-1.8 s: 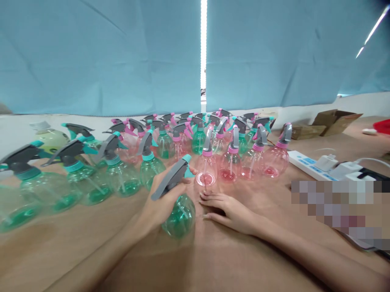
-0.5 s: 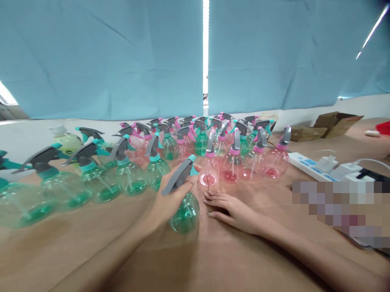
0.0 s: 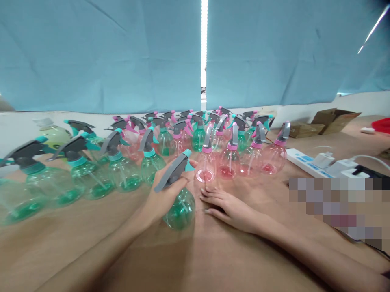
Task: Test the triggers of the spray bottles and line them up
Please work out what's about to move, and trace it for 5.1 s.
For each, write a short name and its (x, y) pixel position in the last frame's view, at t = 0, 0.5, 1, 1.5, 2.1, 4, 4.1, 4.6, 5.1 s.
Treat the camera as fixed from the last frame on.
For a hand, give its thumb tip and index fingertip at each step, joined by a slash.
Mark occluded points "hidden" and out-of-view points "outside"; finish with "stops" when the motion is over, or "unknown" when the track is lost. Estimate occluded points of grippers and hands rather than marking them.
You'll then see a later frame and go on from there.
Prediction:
left hand: (185, 178)/(191, 171) (187, 177)/(193, 170) (185, 178)/(189, 177) (186, 177)/(188, 178) (188, 176)/(196, 172) (185, 176)/(191, 169) (186, 176)/(192, 164) (188, 177)/(194, 156) (189, 177)/(194, 158)

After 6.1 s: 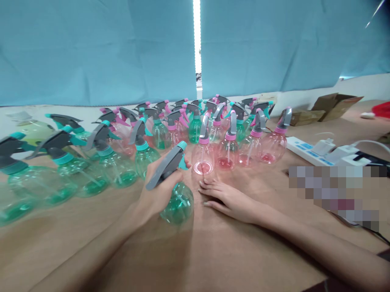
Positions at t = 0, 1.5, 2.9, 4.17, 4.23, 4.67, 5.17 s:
green spray bottle: (176, 192) (180, 194) (182, 192) (167, 170) (167, 169) (170, 161) (172, 154)
left hand: (181, 173)/(188, 168) (187, 171)/(193, 157) (188, 168)/(192, 165) (152, 200)/(152, 189) (150, 199)/(152, 191) (153, 205)/(155, 205) (157, 205)/(158, 204)
right hand: (205, 205)/(196, 192) (206, 205)/(196, 193) (206, 203)/(199, 194) (170, 189)/(175, 157) (170, 184)/(175, 157) (174, 175)/(182, 157) (175, 167)/(179, 151)

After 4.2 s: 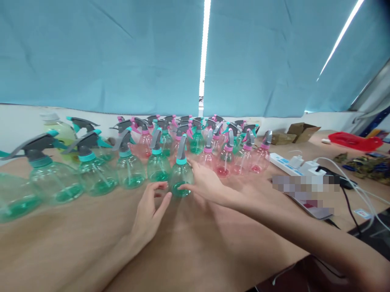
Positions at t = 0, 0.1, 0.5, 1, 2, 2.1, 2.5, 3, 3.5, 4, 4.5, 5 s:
green spray bottle: (181, 171) (180, 171) (181, 165) (182, 160) (184, 153) stops
pink spray bottle: (208, 155) (208, 155) (208, 155) (208, 155) (205, 158) (206, 161) (214, 191) (197, 192) (196, 189) (196, 188) stops
left hand: (169, 195)/(167, 187) (167, 194)/(167, 189) (170, 199)/(170, 201) (172, 199)/(171, 200) (178, 196)/(173, 195) (184, 191)/(179, 190) (227, 170)/(218, 154) (203, 171)/(209, 161) (198, 170)/(203, 167) (199, 170)/(201, 170) (200, 169)/(205, 160) (201, 170)/(206, 161)
right hand: (181, 188)/(186, 162) (181, 185)/(185, 162) (183, 177)/(189, 162) (183, 171)/(187, 157) (201, 162)/(209, 152) (202, 166)/(210, 154) (207, 196)/(212, 172) (208, 202)/(205, 182) (211, 194)/(204, 190) (212, 195)/(205, 189) stops

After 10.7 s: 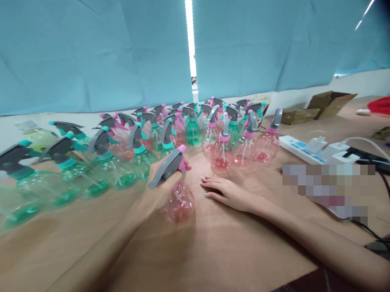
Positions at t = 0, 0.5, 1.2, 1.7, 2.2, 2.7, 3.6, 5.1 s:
pink spray bottle: (179, 193) (178, 194) (180, 193) (180, 193) (180, 192) (181, 193) (184, 193) (195, 160)
left hand: (183, 173)/(188, 168) (182, 174)/(186, 171) (184, 171)/(191, 156) (185, 170)/(191, 156) (181, 171)/(190, 162) (182, 169)/(186, 170) (187, 164)/(191, 162) (180, 203)/(180, 193)
right hand: (206, 196)/(198, 187) (206, 196)/(198, 187) (206, 196)/(198, 187) (206, 196)/(198, 187) (206, 196)/(198, 186) (206, 196)/(198, 187) (205, 202)/(198, 187) (194, 170)/(202, 148)

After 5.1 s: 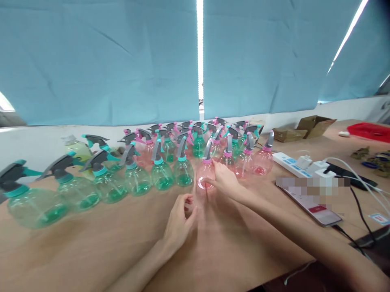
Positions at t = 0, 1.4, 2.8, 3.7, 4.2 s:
pink spray bottle: (206, 170) (212, 159) stops
pink spray bottle: (227, 160) (227, 160) (227, 160) (225, 184) (203, 200)
left hand: (194, 207)/(193, 199) (205, 198)/(204, 198) (210, 188)/(210, 196) (214, 186)/(210, 182) (213, 181)/(211, 172)
right hand: (204, 179)/(210, 161) (224, 195)/(222, 189) (234, 162)/(237, 157) (218, 187)/(229, 173) (189, 222)/(200, 184)

